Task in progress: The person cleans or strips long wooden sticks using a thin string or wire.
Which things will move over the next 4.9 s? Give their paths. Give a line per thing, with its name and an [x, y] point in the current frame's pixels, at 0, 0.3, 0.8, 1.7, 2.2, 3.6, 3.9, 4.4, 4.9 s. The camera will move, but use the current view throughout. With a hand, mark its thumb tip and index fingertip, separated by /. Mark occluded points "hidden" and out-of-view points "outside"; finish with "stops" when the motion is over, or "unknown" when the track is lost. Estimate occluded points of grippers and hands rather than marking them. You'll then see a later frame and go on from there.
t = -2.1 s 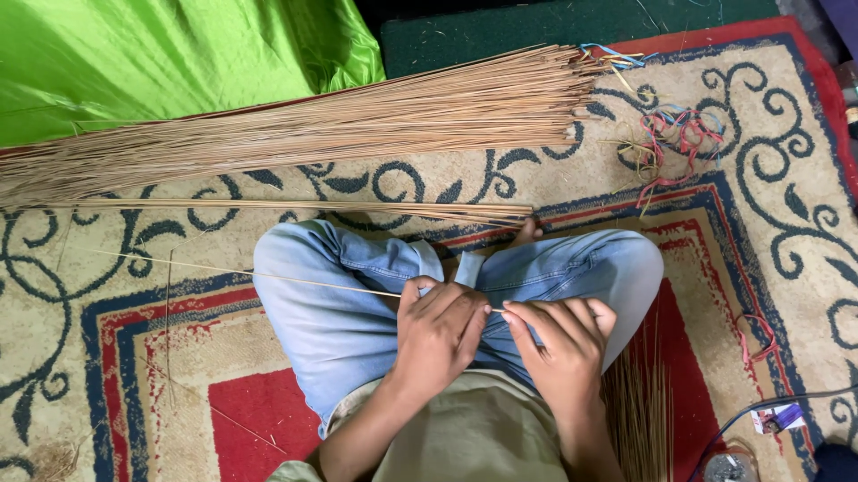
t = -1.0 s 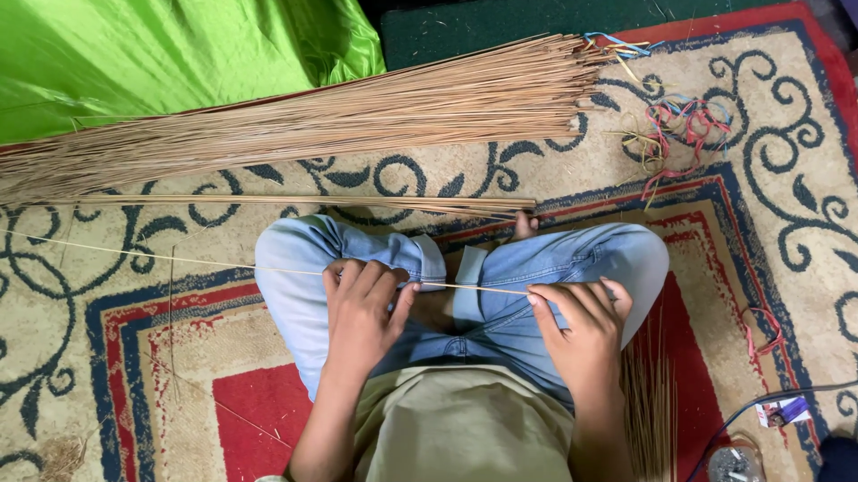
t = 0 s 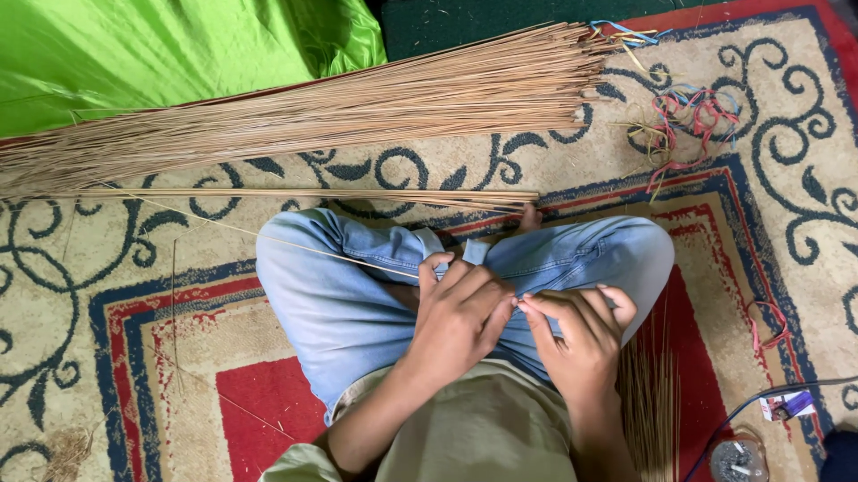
thin wooden stick: [315, 250] [322, 262] [317, 279] [309, 282] [305, 281] [314, 289] stops
left hand: [514, 292]/[511, 296] [490, 282]/[487, 296] [413, 300]/[394, 288] [411, 290]/[393, 304] [421, 293]/[407, 301] [423, 291]/[412, 299] stops
right hand: [525, 299]/[527, 302] [521, 303]/[523, 309] [566, 300]/[566, 304] [544, 303]/[545, 299] [545, 297]/[549, 306] [567, 294]/[561, 295] [539, 295]/[544, 294] [550, 292]/[551, 298] [563, 294]/[558, 299]

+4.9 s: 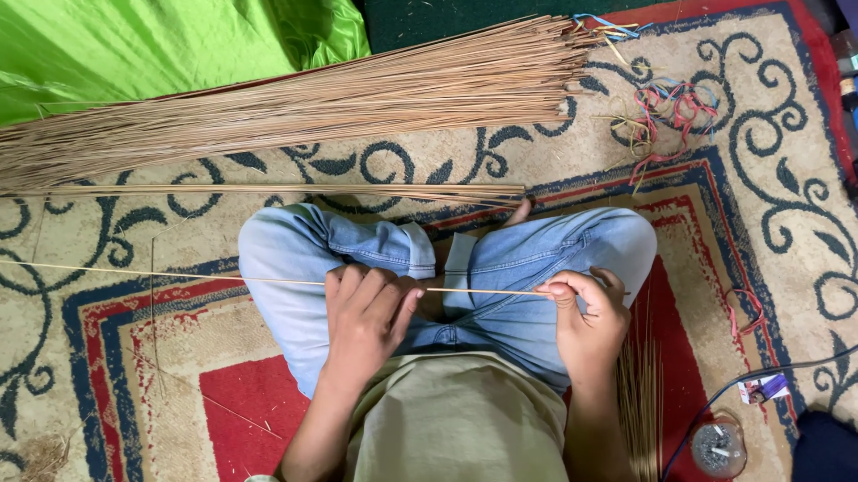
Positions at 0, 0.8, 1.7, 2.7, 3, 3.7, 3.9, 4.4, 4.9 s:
thin wooden stick: [308, 283] [314, 285] [310, 284] [449, 260] [522, 271] [580, 296] [583, 297] [566, 294] [591, 300]
left hand: [417, 288]/[408, 292] [429, 292]/[412, 304] [407, 287]/[386, 296] [367, 270]/[355, 274] [400, 280]/[387, 289] [393, 277]/[374, 274] [396, 278]/[385, 280] [396, 279]/[382, 283] [353, 268]/[340, 282]
right hand: [554, 285]/[549, 290] [532, 289]/[535, 295] [517, 290]/[520, 289] [570, 270]/[565, 265] [531, 278]/[532, 268] [517, 290]/[516, 282] [503, 294]/[505, 287] [503, 293]/[502, 285] [518, 285]/[516, 284]

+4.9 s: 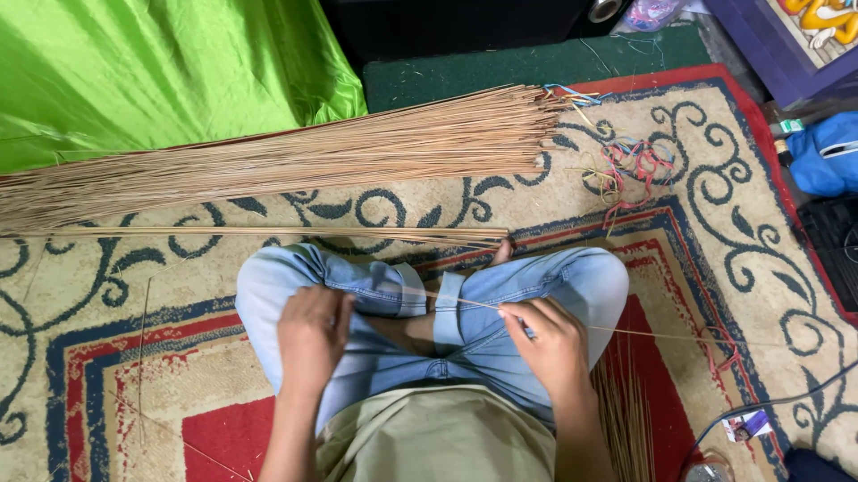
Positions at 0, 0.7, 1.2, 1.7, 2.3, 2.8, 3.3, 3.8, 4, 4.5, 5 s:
thin wooden stick: [570, 324] [558, 323] [510, 326] [430, 319] [310, 315] [347, 321] [341, 307] [487, 299] [445, 310] [369, 312] [403, 314]
left hand: [351, 297]/[339, 311] [425, 318]/[417, 321] [437, 321]/[424, 329] [422, 321]/[410, 327] [396, 309]/[383, 314] [428, 319]/[413, 328] [379, 304]/[367, 313] [374, 297]/[364, 307] [408, 308]/[395, 316] [413, 311]/[396, 325] [414, 314]/[396, 325]
right hand: [505, 312]/[502, 311] [493, 323]/[491, 320] [466, 331]/[459, 321] [472, 330]/[466, 318] [520, 309]/[522, 304] [487, 319]/[496, 317] [530, 301]/[524, 299] [524, 304]/[522, 303] [483, 313]/[481, 312] [486, 317]/[484, 313] [478, 322]/[478, 319]

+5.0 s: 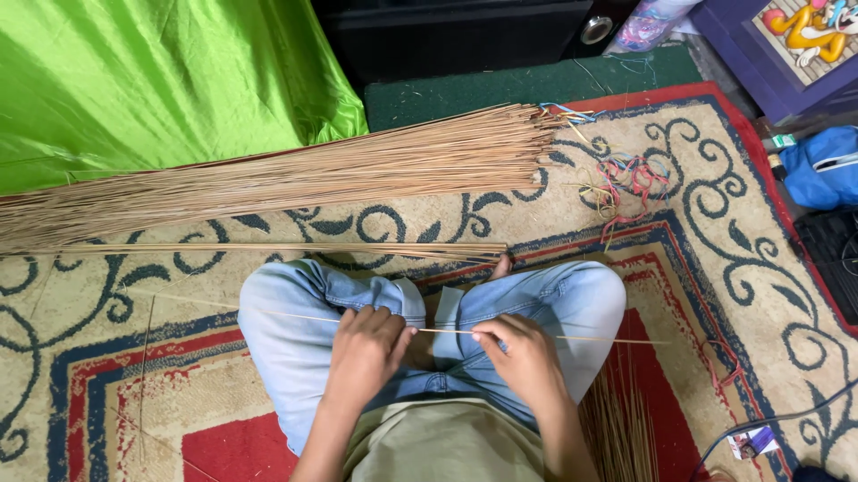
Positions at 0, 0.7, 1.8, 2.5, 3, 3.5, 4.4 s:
thin wooden stick: [402, 328] [454, 330] [319, 323] [354, 324] [354, 322] [450, 336] [394, 317]
left hand: [413, 328]/[395, 339] [409, 328]/[394, 337] [389, 319]/[371, 331] [410, 326]/[391, 338] [392, 322]/[374, 332] [425, 334]/[408, 344] [378, 321]/[366, 326]
right hand: [476, 336]/[476, 333] [486, 339]/[486, 336] [511, 329]/[500, 323] [501, 334]/[496, 328] [498, 333]/[495, 328] [478, 340]/[477, 336] [514, 332]/[514, 327]

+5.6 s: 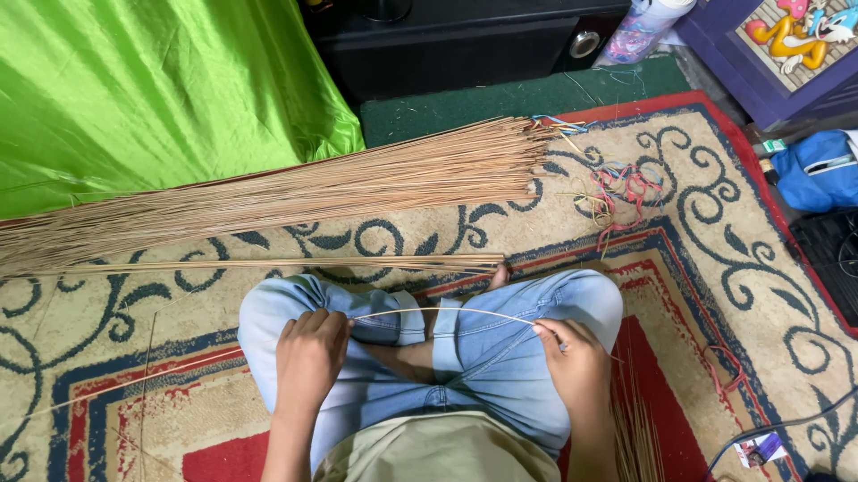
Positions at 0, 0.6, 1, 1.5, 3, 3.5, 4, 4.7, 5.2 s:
thin wooden stick: [335, 323] [401, 335] [414, 324] [327, 328] [340, 330] [333, 336] [331, 327] [314, 327] [311, 326]
left hand: [349, 322]/[337, 337] [397, 337]/[383, 350] [372, 329]/[362, 338] [354, 326]/[345, 334] [387, 326]/[374, 331] [395, 333]/[383, 342] [402, 326]/[389, 331] [376, 327]/[361, 333] [389, 320]/[377, 329]
right hand: [540, 329]/[537, 323] [489, 343]/[489, 338] [503, 333]/[504, 332] [520, 336]/[524, 334] [515, 333]/[515, 326] [516, 338]/[522, 335] [521, 331]/[527, 328] [529, 328]/[534, 325] [528, 328]/[534, 328]

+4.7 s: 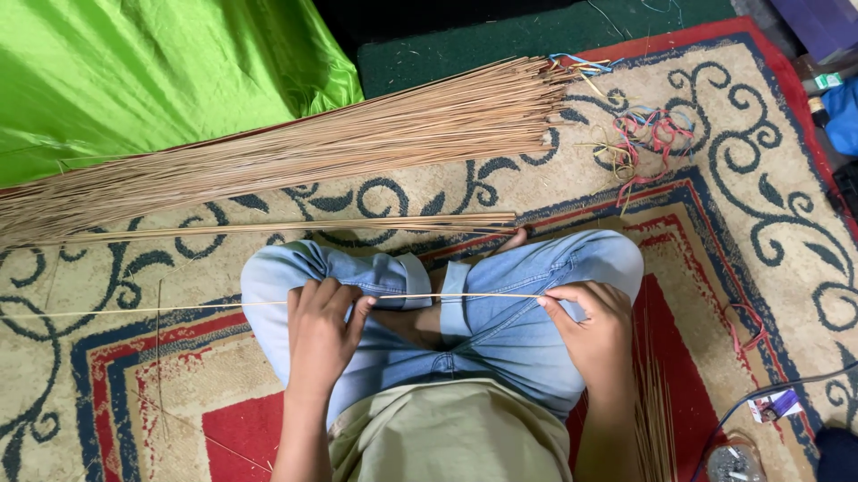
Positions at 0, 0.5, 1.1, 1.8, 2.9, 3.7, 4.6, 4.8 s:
thin wooden stick: [308, 300] [305, 299] [291, 291] [288, 289] [325, 297] [344, 301] [324, 293] [330, 298]
left hand: [375, 298]/[359, 304] [388, 291]/[375, 299] [420, 302]/[414, 306] [426, 298]/[416, 301] [392, 292]/[380, 301] [394, 303]/[379, 315] [363, 289]/[357, 294] [389, 297]/[378, 302]
right hand: [540, 296]/[545, 293] [539, 297]/[545, 297] [528, 303]/[532, 291] [526, 303]/[525, 305] [562, 299]/[560, 294] [540, 307]/[545, 304] [578, 293]/[577, 286] [563, 296]/[561, 292]

